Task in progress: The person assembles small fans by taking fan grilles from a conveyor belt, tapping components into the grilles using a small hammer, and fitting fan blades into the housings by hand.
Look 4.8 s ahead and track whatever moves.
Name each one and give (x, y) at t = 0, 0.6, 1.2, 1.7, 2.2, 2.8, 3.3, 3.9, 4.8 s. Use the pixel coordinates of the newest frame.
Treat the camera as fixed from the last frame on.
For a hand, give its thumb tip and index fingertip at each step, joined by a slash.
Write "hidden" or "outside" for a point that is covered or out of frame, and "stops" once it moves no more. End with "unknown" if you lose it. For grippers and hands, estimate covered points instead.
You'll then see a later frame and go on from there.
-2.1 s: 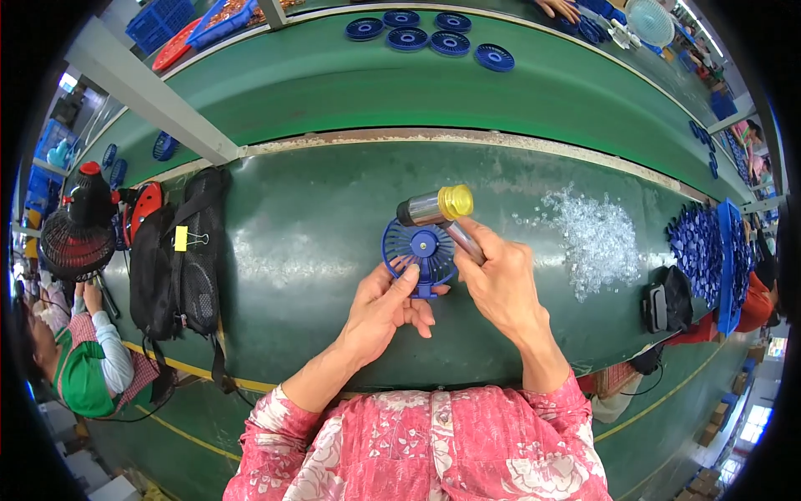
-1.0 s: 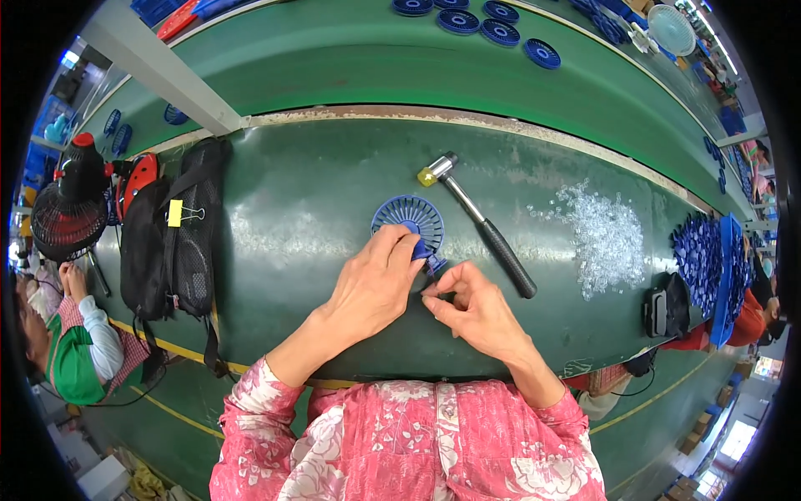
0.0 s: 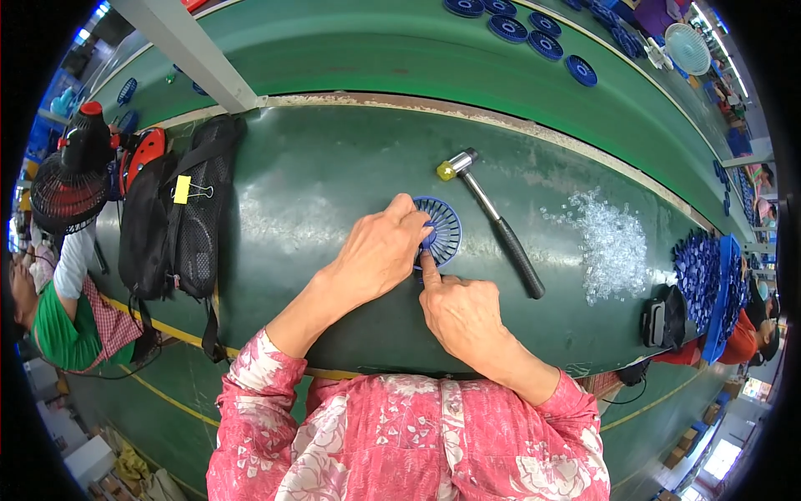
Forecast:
blue fan grille with wired circuit board: (425, 232) (428, 231) (429, 235) (429, 235) (426, 236) (424, 234) (422, 233) (420, 231) (412, 295)
left hand: (421, 233)/(421, 223) (423, 234)/(424, 222) (424, 238)/(425, 226) (423, 242)/(425, 228) (420, 265)/(429, 236) (424, 266)/(429, 238) (426, 289)/(436, 261) (427, 284)/(431, 261) (433, 316)/(425, 295)
right hand: (433, 291)/(429, 256) (439, 291)/(437, 260) (443, 284)/(437, 261) (440, 289)/(438, 260) (441, 288)/(440, 269) (445, 296)/(449, 292) (449, 295)/(454, 291) (457, 286)/(461, 281) (443, 313)/(443, 298)

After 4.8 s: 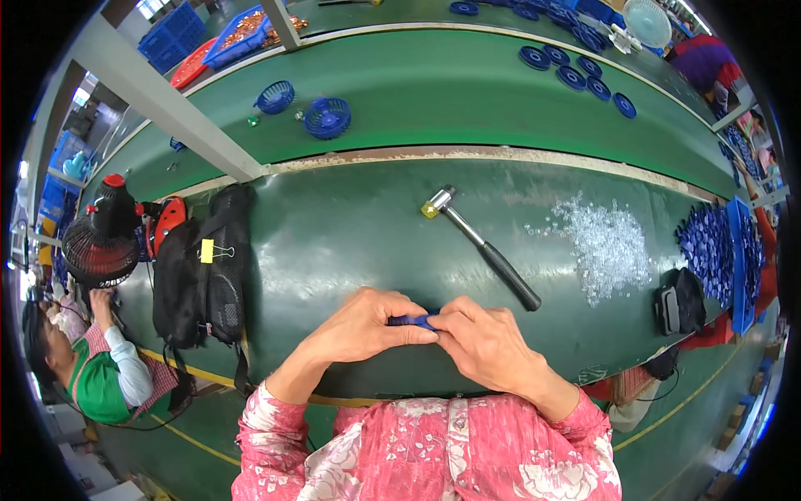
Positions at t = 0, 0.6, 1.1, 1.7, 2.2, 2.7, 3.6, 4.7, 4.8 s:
small hammer with yellow and black head: (479, 243) (478, 242) (484, 241) (527, 250) (539, 227) (497, 277) (501, 279) (579, 270) (578, 264)
blue fan grille with wired circuit board: (411, 322) (419, 301) (422, 301) (414, 302) (417, 304) (442, 315) (443, 309) (410, 164) (418, 202)
left hand: (430, 338)/(424, 321) (432, 332)/(432, 306) (433, 332)/(434, 309) (423, 335)/(425, 310) (433, 323)/(409, 270) (450, 341)/(438, 279) (457, 333)/(436, 272) (401, 197)/(397, 188) (400, 225)/(396, 217)
right hand: (440, 334)/(437, 321) (464, 270)/(468, 256) (484, 249)/(483, 229) (517, 260)/(522, 266) (528, 224)/(538, 228) (482, 269)/(473, 286) (473, 286)/(466, 286) (550, 259)/(541, 288) (550, 254)/(542, 283)

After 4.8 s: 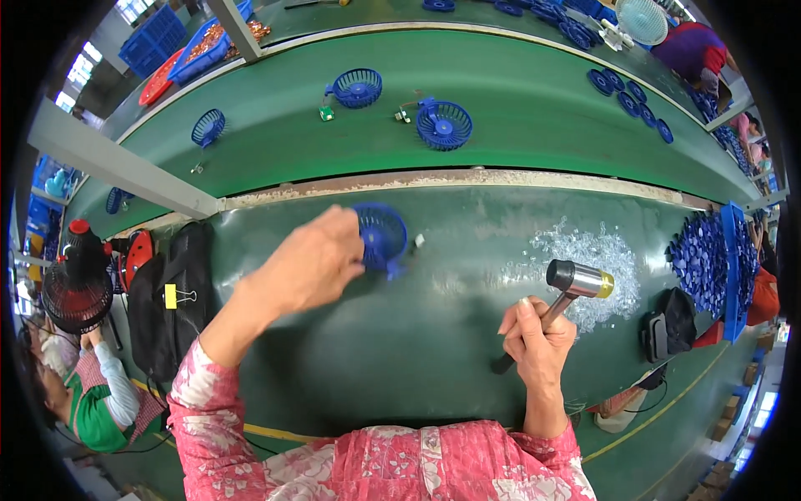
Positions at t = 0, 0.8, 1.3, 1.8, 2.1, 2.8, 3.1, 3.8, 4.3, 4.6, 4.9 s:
small hammer with yellow and black head: (553, 313) (511, 299) (508, 297) (508, 301) (544, 334) (525, 357) (527, 346) (580, 340) (551, 355) (558, 339) (512, 296)
blue fan grille with wired circuit board: (377, 237) (361, 264) (361, 264) (342, 249) (483, 192) (657, 229) stops
blue fan grille with wired circuit board: (358, 88) (364, 112) (362, 253) (359, 243) (525, 190) (662, 226) stops
blue fan grille with wired circuit board: (444, 125) (444, 125) (444, 125) (444, 125) (444, 125) (444, 125) (550, 121) (263, 246) (232, 262) stops
blue fan grille with wired circuit board: (209, 127) (209, 127) (209, 127) (209, 127) (209, 127) (209, 127) (209, 127) (209, 127) (209, 127) (316, 99) (384, 222)
left hand: (354, 270)/(349, 262) (382, 138)/(365, 137) (389, 298)/(369, 290) (360, 274)/(351, 278) (485, 240)/(483, 235) (648, 248)/(648, 242) (573, 159)/(576, 147) (286, 276)/(276, 272) (325, 152)/(309, 137) (343, 135)/(335, 140) (391, 304)/(386, 287)
right hand: (522, 303)/(512, 332) (497, 285)/(496, 315) (489, 283)/(488, 309) (489, 295)/(484, 323) (529, 330)/(521, 354) (511, 356)/(506, 368) (512, 348)/(509, 364) (564, 328)/(546, 349) (536, 323)/(515, 349) (531, 312)/(514, 334) (487, 284)/(483, 281)

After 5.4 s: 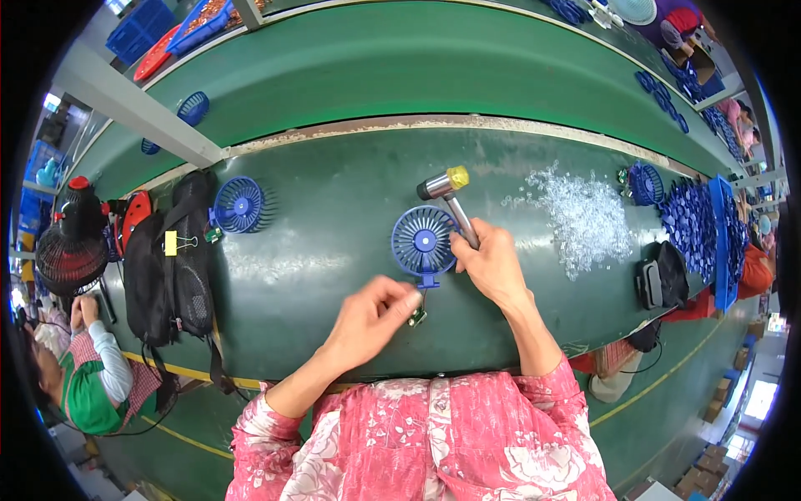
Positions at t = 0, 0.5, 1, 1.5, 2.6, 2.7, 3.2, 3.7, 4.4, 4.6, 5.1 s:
small hammer with yellow and black head: (467, 228) (475, 222) (468, 259) (463, 253) (483, 243) (497, 243) (513, 225) (517, 223) (493, 258) (498, 255) (531, 233)
blue fan grille with wired circuit board: (425, 240) (426, 233) (415, 219) (416, 220) (424, 263) (423, 260) (412, 267) (410, 270) (434, 284) (434, 281) (432, 187)
left hand: (415, 302)/(406, 292) (430, 258)/(443, 264) (416, 244)/(432, 245) (421, 249)/(425, 248) (436, 297)/(444, 277) (438, 295)/(443, 275) (425, 303)/(431, 282) (427, 293)/(409, 236) (440, 312)/(435, 247) (443, 310)/(431, 243) (430, 215)/(421, 193)
right hand: (454, 235)/(458, 243) (455, 229)/(461, 230) (443, 286)/(445, 265) (456, 280)/(463, 262) (475, 249)/(482, 235) (490, 254)/(494, 229) (503, 224)/(510, 224) (499, 223)/(504, 222) (472, 251)/(458, 262) (474, 254)/(458, 258) (500, 228)/(497, 219)

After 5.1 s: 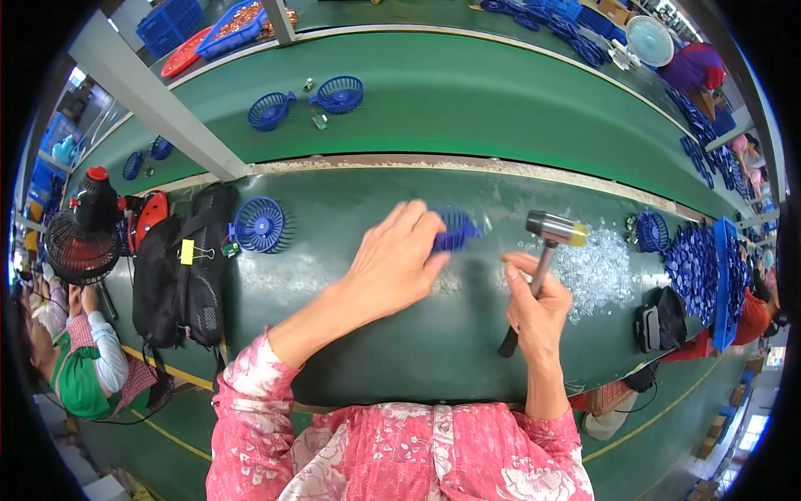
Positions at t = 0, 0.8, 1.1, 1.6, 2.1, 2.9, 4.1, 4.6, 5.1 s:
small hammer with yellow and black head: (537, 278) (537, 302) (543, 307) (556, 334) (476, 306) (503, 260) (469, 332) (468, 349) (453, 364)
blue fan grille with wired circuit board: (448, 230) (440, 183) stops
blue fan grille with wired circuit board: (340, 94) (374, 105) (438, 173) stops
blue fan grille with wired circuit board: (269, 110) (269, 110) (269, 110) (294, 113) (410, 291) (458, 295) (444, 263) (444, 264) (473, 287)
left hand: (443, 256)/(436, 235) (368, 128)/(367, 123) (431, 205)/(434, 196) (306, 136)/(301, 127) (419, 250)/(429, 263) (439, 294)/(453, 309) (433, 309)/(439, 282) (437, 311)/(415, 263) (438, 333)/(409, 261)
right hand: (508, 272)/(505, 263) (508, 297)/(504, 288) (521, 298)/(516, 289) (534, 310)/(515, 310) (443, 315)/(465, 272) (488, 258)/(477, 265) (453, 339)/(452, 317) (457, 341)/(454, 308) (455, 352)/(449, 317)

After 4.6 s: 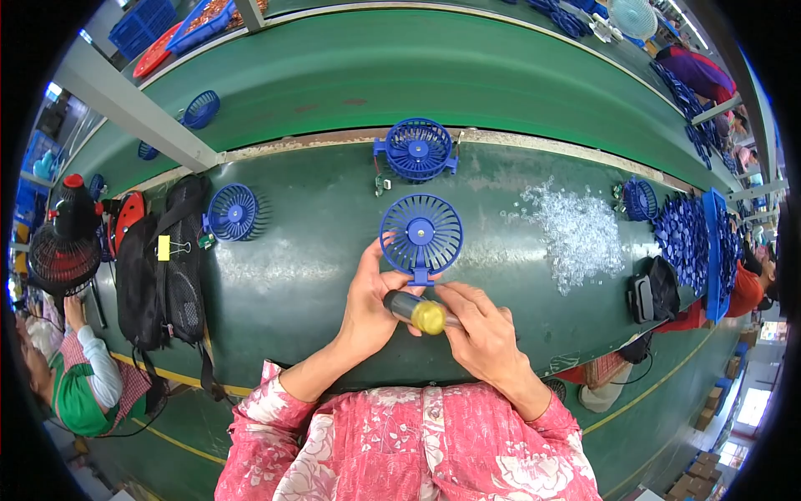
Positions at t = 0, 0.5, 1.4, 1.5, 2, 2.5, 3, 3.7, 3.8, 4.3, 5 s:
small hammer with yellow and black head: (456, 326) (441, 342) (467, 297) (469, 295) (453, 325) (505, 265) (496, 264) (511, 221) (507, 222) (521, 255) (489, 274)
blue fan grille with wired circuit board: (421, 233) (454, 257) (427, 224) (431, 225) (444, 258) (433, 277) (424, 280) (418, 297) (417, 301) (419, 291) (435, 303)
left hand: (421, 287)/(395, 239) (423, 311)/(389, 237) (417, 271)/(389, 227) (417, 271)/(388, 226) (429, 291)/(408, 251) (434, 327)/(436, 299) (433, 317)/(438, 297) (432, 331)/(430, 290) (437, 332)/(428, 281) (430, 316)/(418, 256) (440, 328)/(435, 262)
right hand: (444, 318)/(439, 284) (443, 329)/(433, 293) (443, 302)/(451, 274) (447, 300)/(454, 274) (448, 319)/(447, 294) (467, 265)/(464, 270) (491, 273)/(495, 251) (502, 220)/(509, 217) (501, 219)/(508, 215) (497, 254)/(490, 252) (469, 265)/(450, 276)

